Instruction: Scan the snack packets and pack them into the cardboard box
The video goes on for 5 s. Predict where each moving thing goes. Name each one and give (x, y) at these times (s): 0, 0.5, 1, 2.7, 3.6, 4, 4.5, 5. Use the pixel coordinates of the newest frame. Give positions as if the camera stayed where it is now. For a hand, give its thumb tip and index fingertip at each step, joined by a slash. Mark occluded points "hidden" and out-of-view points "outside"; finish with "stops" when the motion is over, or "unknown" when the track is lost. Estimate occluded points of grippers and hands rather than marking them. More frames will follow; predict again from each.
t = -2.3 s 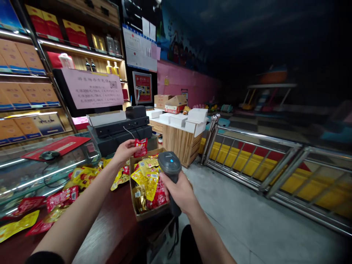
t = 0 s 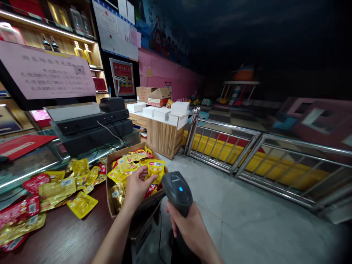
handheld barcode scanner: (178, 198) (171, 196) (175, 196) (168, 184) (177, 187) (174, 188) (148, 190) (141, 192)
yellow snack packet: (156, 171) (155, 168) (148, 165) hidden hidden hidden hidden hidden
yellow snack packet: (82, 205) (82, 205) (82, 205) (146, 159) (162, 162) (149, 165) hidden hidden
gold snack packet: (57, 189) (57, 189) (57, 189) (57, 189) (57, 189) (57, 189) (57, 189) (37, 194)
left hand: (158, 175)/(151, 169) (155, 174)/(150, 169) (134, 154)/(130, 148) (153, 161)/(145, 152) (168, 167)/(160, 159) (140, 151)/(136, 142) (81, 176)/(82, 166) (52, 189)/(57, 187)
right hand: (163, 199)/(168, 207) (158, 198)/(162, 204) (163, 197)/(166, 207) (152, 184)/(160, 192) (162, 186)/(167, 191) (161, 189)/(166, 196) (131, 194)/(142, 199) (124, 197)/(136, 201)

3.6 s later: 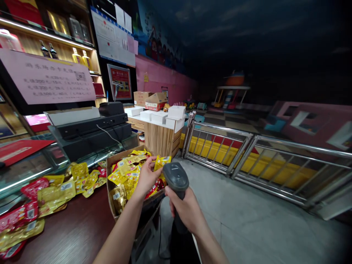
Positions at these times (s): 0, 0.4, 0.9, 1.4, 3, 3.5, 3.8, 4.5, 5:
handheld barcode scanner: (177, 185) (174, 186) (150, 189) (143, 191) (178, 194) (161, 193) (142, 196) (142, 195) (157, 191)
yellow snack packet: (162, 162) (150, 165) hidden hidden hidden hidden hidden hidden hidden
gold snack packet: (57, 193) (57, 193) (57, 193) (36, 199) (157, 167) (136, 168) (136, 168) (136, 168) hidden
yellow snack packet: hidden hidden hidden hidden hidden hidden hidden (72, 184) (136, 160)
left hand: (167, 168)/(160, 160) (141, 154)/(136, 145) (81, 179)/(83, 170) (53, 193)/(57, 191) (159, 169)/(158, 165) (123, 164)/(122, 157) (82, 179)/(86, 171) (77, 184)/(78, 182) (144, 166)/(138, 160)
right hand: (163, 184)/(167, 190) (162, 187)/(166, 195) (135, 193)/(144, 198) (127, 196)/(138, 200) (166, 196)/(170, 201) (147, 197)/(153, 202) (128, 202)/(136, 208) (128, 202)/(136, 207) (142, 198)/(148, 201)

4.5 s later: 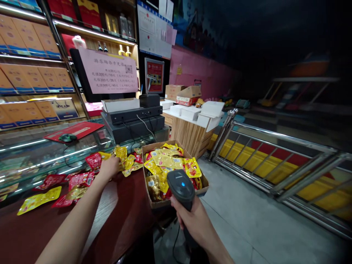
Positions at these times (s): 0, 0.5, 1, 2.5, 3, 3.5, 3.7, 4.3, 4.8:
handheld barcode scanner: (181, 192) (203, 194) (212, 197) (165, 189) (165, 190) (189, 203) (199, 208) (204, 209) (194, 202)
yellow snack packet: (117, 163) (179, 155) (193, 163) (164, 163) (164, 163) hidden hidden hidden hidden
gold snack packet: hidden hidden hidden (115, 164) (113, 165) (167, 162) (176, 161) (180, 163) (178, 167)
left hand: (120, 164)/(120, 162) (185, 163)/(177, 155) (196, 169)/(190, 159) (115, 168)/(115, 160) (114, 159)/(116, 165) (171, 162)/(170, 159) (183, 162)/(180, 159) (189, 164)/(184, 160) (160, 150)/(156, 144)
right hand: (169, 195)/(174, 202) (187, 197)/(191, 202) (198, 199)/(200, 204) (152, 195)/(159, 203) (150, 196)/(158, 202) unknown

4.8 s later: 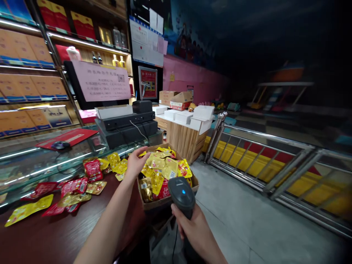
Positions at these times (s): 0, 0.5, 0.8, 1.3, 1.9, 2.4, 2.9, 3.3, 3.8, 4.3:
handheld barcode scanner: (182, 199) (157, 195) (160, 192) (169, 191) (198, 197) (199, 197) (190, 194) (159, 191) (149, 190) (168, 191)
yellow snack packet: hidden (122, 168) (124, 168) (124, 162) (178, 168) (179, 168) (159, 183) stops
gold snack packet: hidden hidden hidden hidden (125, 175) (125, 175) (125, 175) (125, 175) (127, 173) (139, 165)
left hand: (151, 152)/(148, 147) (120, 165)/(119, 161) (123, 169)/(118, 163) (123, 166)/(121, 162) (180, 176)/(174, 166) (183, 177)/(177, 167) (154, 163)/(150, 153) (121, 171)/(119, 165) (125, 179)/(126, 175) (136, 168)/(136, 167)
right hand: (170, 203)/(175, 210) (145, 201)/(151, 204) (148, 196)/(154, 202) (157, 194)/(163, 200) (185, 198)/(189, 205) (187, 199)/(191, 207) (176, 197)/(181, 205) (145, 195)/(154, 203) (137, 195)/(146, 204) (155, 195)/(162, 201)

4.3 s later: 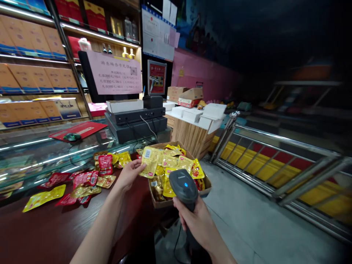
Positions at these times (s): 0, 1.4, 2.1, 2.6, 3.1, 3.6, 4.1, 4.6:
handheld barcode scanner: (184, 193) (210, 195) (181, 195) (188, 194) (203, 198) (209, 203) (211, 202) (186, 197)
gold snack packet: (151, 162) (156, 152) stops
yellow snack packet: (124, 159) (124, 159) (126, 158) (127, 159) (173, 149) (187, 154) (179, 145) (176, 151)
left hand: (149, 165)/(148, 164) (173, 148)/(169, 144) (126, 162)/(122, 160) (130, 162)/(122, 158) (178, 156)/(173, 153) (194, 161)/(190, 157) (187, 151)/(181, 145) (144, 157)/(141, 152)
right hand: (172, 196)/(177, 202) (198, 195)/(198, 200) (170, 198)/(175, 207) (177, 197)/(181, 206) (191, 200)/(196, 209) (197, 205)/(201, 212) (199, 204)/(203, 212) (174, 201)/(177, 206)

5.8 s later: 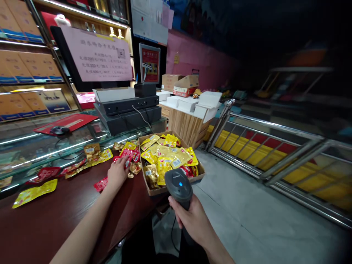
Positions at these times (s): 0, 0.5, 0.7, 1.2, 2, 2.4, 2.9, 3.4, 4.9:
handheld barcode scanner: (179, 191) (196, 187) (205, 188) (215, 174) (212, 172) (214, 174) (184, 173) (182, 181) (206, 175)
red snack packet: (122, 161) (148, 146) (165, 149) (191, 140) (199, 145) (190, 144) (167, 147) (167, 147) hidden
gold snack packet: hidden hidden hidden hidden hidden hidden hidden (136, 170) (192, 143)
left hand: (129, 163)/(128, 156) (152, 146)/(149, 143) (170, 139)/(171, 145) (196, 142)/(190, 148) (200, 154)/(195, 153) (193, 147)/(188, 146) (135, 155)/(138, 152) (138, 174)/(139, 166) (192, 153)/(188, 149)
right hand: (167, 196)/(174, 204) (185, 190)/(189, 197) (193, 189)/(196, 197) (203, 175)/(204, 181) (198, 171)/(201, 180) (199, 172)/(201, 179) (171, 175)/(173, 181) (170, 182)/(173, 188) (193, 176)/(195, 178)

